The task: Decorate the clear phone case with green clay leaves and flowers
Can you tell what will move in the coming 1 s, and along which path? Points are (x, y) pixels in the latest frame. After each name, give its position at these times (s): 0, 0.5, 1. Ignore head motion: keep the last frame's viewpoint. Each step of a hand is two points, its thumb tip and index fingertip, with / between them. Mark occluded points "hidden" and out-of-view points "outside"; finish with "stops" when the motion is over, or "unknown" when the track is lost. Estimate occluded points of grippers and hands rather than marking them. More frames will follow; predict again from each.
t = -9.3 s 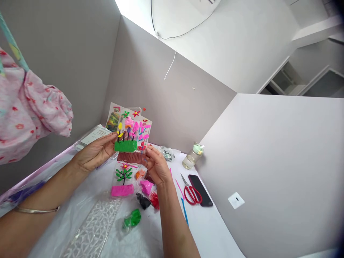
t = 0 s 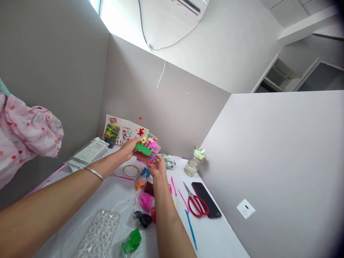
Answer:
clear panel with green clay base and colorful flowers: (145, 145) (150, 147) (151, 150)
right hand: (154, 151)/(153, 153) (158, 148)/(155, 149) (155, 146)/(153, 145)

